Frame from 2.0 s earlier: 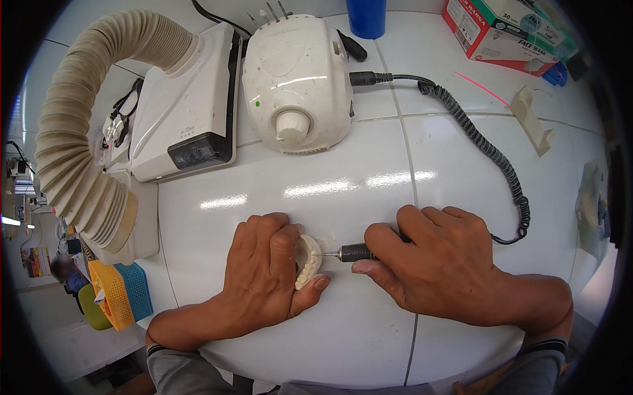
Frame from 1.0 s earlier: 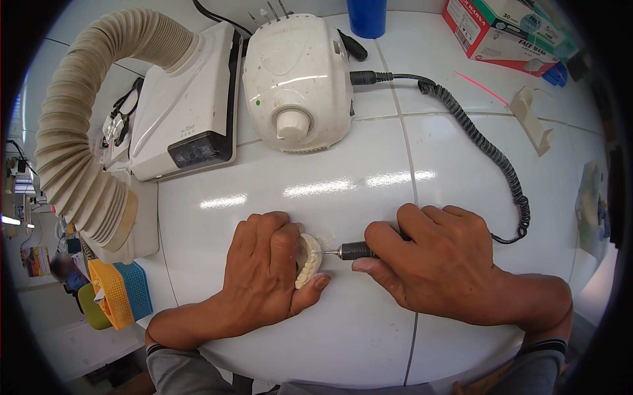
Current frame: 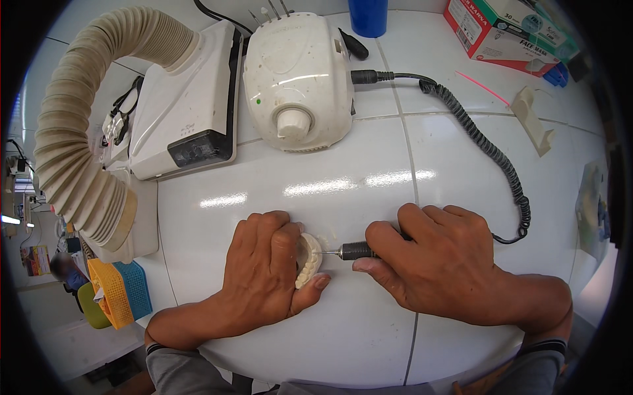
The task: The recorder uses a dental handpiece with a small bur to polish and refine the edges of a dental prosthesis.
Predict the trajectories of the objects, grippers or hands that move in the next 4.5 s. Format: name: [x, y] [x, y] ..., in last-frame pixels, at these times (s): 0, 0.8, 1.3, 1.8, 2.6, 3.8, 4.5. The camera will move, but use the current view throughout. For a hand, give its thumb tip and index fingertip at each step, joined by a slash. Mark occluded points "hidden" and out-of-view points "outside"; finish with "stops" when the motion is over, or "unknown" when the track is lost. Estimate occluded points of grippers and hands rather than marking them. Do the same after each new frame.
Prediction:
cream dental arch model: [309, 261] [308, 260] hidden hidden [307, 247] [295, 208] [278, 210]
black dental handpiece with coiled cord: [369, 251] [368, 251] [368, 252] [368, 251] [376, 231] [367, 192] [375, 195]
right hand: [361, 263]/[394, 248] [361, 263]/[394, 248] [362, 263]/[393, 248] [361, 263]/[393, 248] [367, 243]/[397, 227] [355, 203]/[379, 185] [364, 206]/[390, 190]

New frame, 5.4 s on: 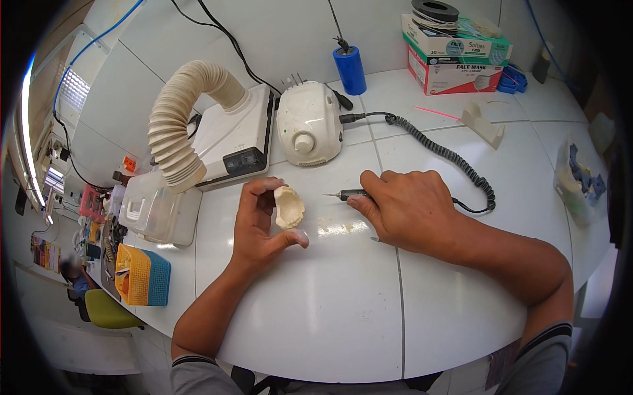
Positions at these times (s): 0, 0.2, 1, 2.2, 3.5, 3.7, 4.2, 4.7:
cream dental arch model: [289, 207] [286, 205] [309, 224] [325, 246] stops
black dental handpiece with coiled cord: [362, 196] [364, 196] [369, 198] [367, 226] [365, 232] stops
left hand: [317, 246]/[290, 185] [300, 241]/[268, 179] [327, 252]/[317, 206] [344, 263]/[319, 229] [345, 273]/[318, 229] stops
right hand: [354, 199]/[377, 196] [354, 200]/[379, 198] [358, 205]/[385, 201] [355, 237]/[383, 223] [352, 242]/[383, 227] stops

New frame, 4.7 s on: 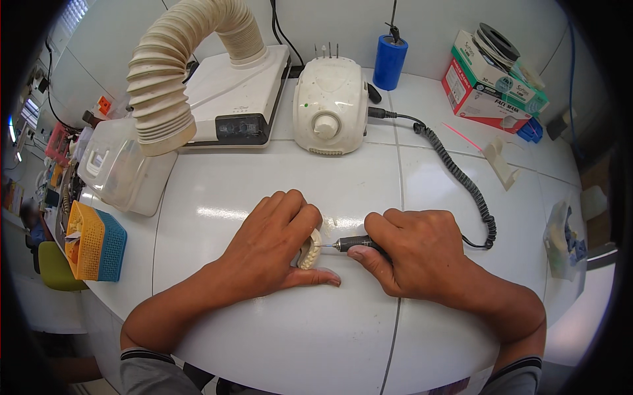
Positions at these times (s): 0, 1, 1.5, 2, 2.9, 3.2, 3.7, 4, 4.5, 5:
left hand: [335, 284]/[308, 229] [334, 285]/[306, 230] [333, 285]/[307, 230] [334, 286]/[307, 230] [335, 287]/[307, 228] [329, 276]/[309, 228] [333, 282]/[317, 225] [332, 284]/[319, 220] stops

